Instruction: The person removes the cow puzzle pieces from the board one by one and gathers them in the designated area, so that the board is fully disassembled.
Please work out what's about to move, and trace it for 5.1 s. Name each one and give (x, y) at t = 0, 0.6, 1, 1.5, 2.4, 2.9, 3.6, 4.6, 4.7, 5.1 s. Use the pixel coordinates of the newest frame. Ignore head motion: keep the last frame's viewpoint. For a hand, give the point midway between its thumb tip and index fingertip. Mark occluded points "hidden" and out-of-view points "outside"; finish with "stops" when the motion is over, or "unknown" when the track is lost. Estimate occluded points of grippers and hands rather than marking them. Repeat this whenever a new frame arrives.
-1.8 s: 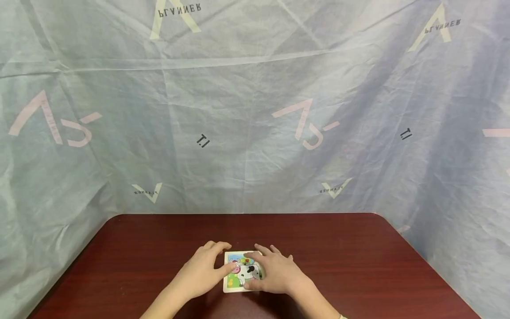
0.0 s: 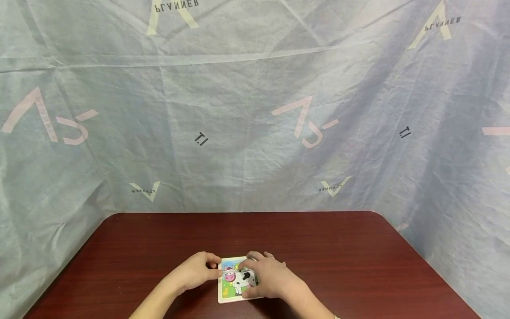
blue and pink corner puzzle piece: (229, 265) (229, 265) (230, 267) (230, 266) (230, 265) (229, 265) (222, 264) (202, 267) (201, 267) (190, 267)
left hand: (224, 268) (226, 268) (225, 266) (226, 265) (228, 264) (227, 263) (220, 262) (203, 265) (201, 265) (191, 265)

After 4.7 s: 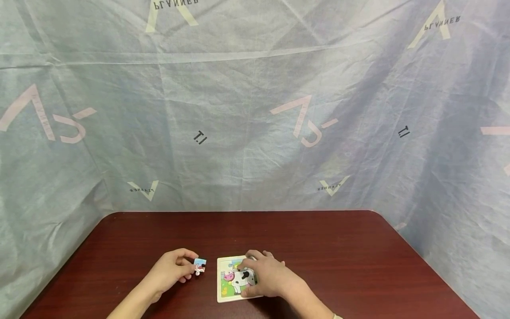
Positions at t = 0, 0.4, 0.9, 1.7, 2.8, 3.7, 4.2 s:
blue and pink corner puzzle piece: (199, 266) (189, 265) (179, 267) (165, 271) (162, 273) stops
left hand: (200, 264) (189, 264) (179, 266) (165, 270) (161, 270) (179, 262) (200, 261)

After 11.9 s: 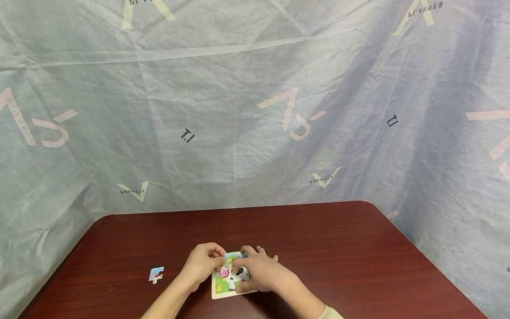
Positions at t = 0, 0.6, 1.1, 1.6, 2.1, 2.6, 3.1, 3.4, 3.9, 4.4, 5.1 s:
blue, green and yellow edge puzzle piece: (233, 258) (227, 259) (214, 260) (199, 262) (189, 265) (182, 265) stops
left hand: (228, 259) (223, 258) (209, 259) (196, 261) (186, 263) (178, 264) (177, 265) (176, 265) (176, 263) (180, 262) (206, 260)
right hand: (238, 284) (238, 284) (237, 284) (238, 284) (238, 283) (238, 283) (238, 283) (238, 283) (238, 277) (245, 271) (246, 270)

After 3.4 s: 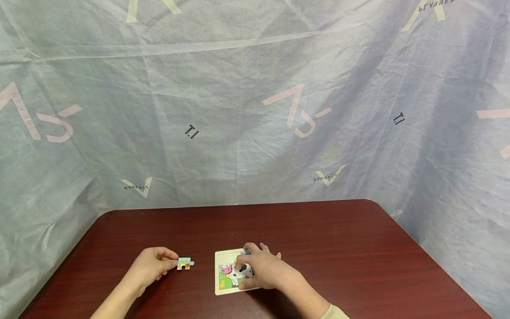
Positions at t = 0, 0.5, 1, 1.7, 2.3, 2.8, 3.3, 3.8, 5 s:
left hand: (180, 262) (180, 259) (184, 259) (209, 257) (227, 259) (238, 258) (244, 258) stops
right hand: (241, 281) (241, 274) (248, 268) stops

